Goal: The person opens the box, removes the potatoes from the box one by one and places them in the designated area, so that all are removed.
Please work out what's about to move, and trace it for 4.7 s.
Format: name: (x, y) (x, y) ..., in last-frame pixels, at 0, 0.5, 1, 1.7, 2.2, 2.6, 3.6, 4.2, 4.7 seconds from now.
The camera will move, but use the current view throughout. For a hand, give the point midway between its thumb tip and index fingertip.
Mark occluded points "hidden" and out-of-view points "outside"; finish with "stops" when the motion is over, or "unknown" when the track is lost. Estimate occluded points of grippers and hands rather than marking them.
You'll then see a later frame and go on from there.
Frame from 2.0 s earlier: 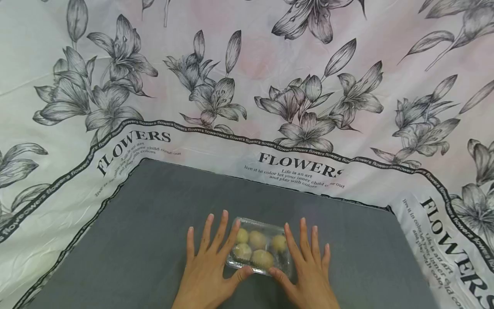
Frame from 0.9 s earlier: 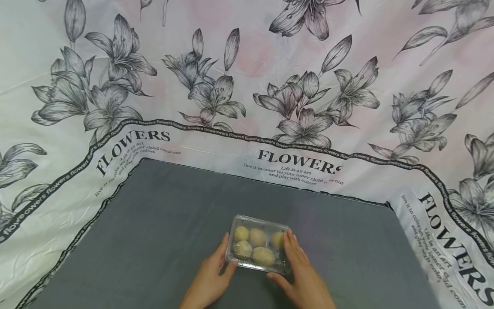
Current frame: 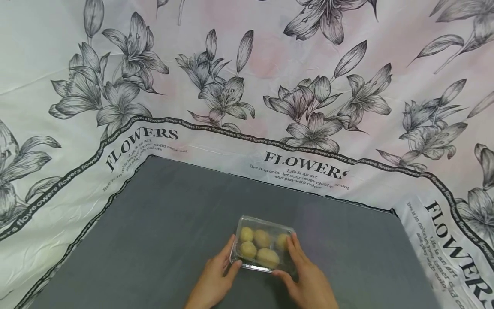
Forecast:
right hand: (283, 252) (284, 252) (286, 249) (292, 238) (297, 227) (300, 218) (301, 211) stops

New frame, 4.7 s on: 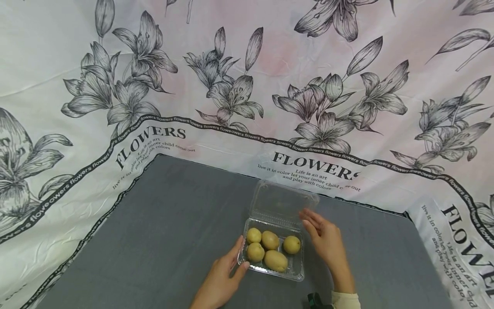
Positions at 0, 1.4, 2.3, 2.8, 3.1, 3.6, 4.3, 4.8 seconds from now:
right hand: (306, 214) (303, 218) (303, 220) (303, 220) (303, 220) (307, 220) (285, 224) (263, 231)

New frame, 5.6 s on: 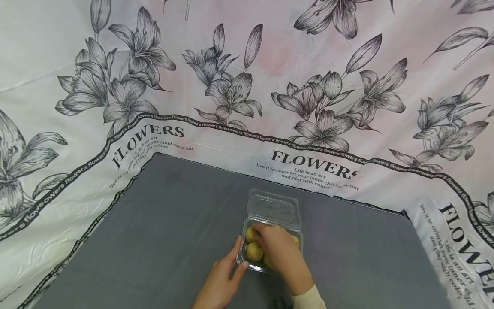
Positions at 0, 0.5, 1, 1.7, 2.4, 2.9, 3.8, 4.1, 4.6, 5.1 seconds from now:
small yellow potato: (252, 234) (251, 235) (251, 236) (253, 235) (260, 234) (269, 231) (287, 225) (294, 225) (305, 226) (315, 232)
right hand: (257, 232) (255, 237) (255, 236) (257, 235) (263, 232) (272, 229) (290, 225) (296, 224) (307, 225) (317, 229)

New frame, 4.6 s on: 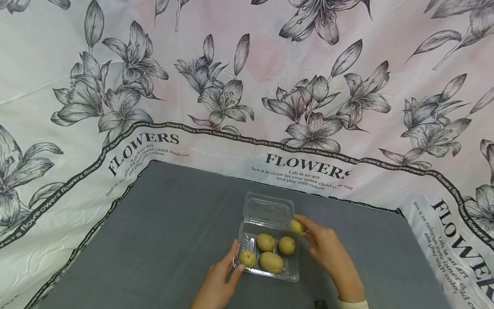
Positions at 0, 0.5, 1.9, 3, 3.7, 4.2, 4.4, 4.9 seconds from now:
small yellow potato: (297, 226) (308, 231) (309, 240) (310, 244) stops
right hand: (301, 225) (311, 229) (313, 238) (313, 242) (309, 239) (292, 238) (283, 241) (273, 246)

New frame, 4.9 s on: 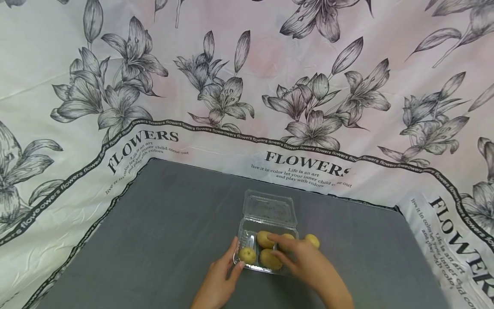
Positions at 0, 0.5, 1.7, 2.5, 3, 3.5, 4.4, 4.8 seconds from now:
small yellow potato: (247, 256) (247, 256) (245, 254) (246, 253) (248, 252) (255, 248) (281, 238) (294, 234)
right hand: (273, 243) (256, 252) (248, 254) (248, 253) (251, 251) (258, 245) (285, 237) (296, 232)

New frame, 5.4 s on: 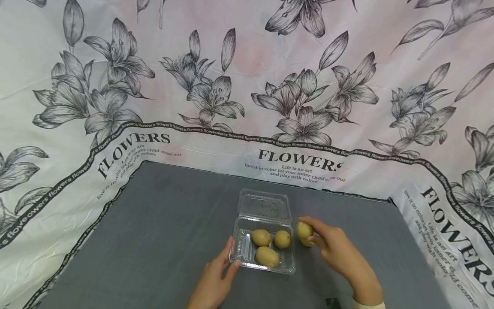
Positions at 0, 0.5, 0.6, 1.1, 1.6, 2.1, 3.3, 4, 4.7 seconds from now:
small yellow potato: (305, 229) (319, 230) (321, 231) (327, 236) (329, 239) (329, 241) (326, 242) (326, 241) hidden
right hand: (306, 227) (320, 228) (323, 229) (328, 233) (330, 236) (330, 238) (327, 238) (328, 236) (298, 233)

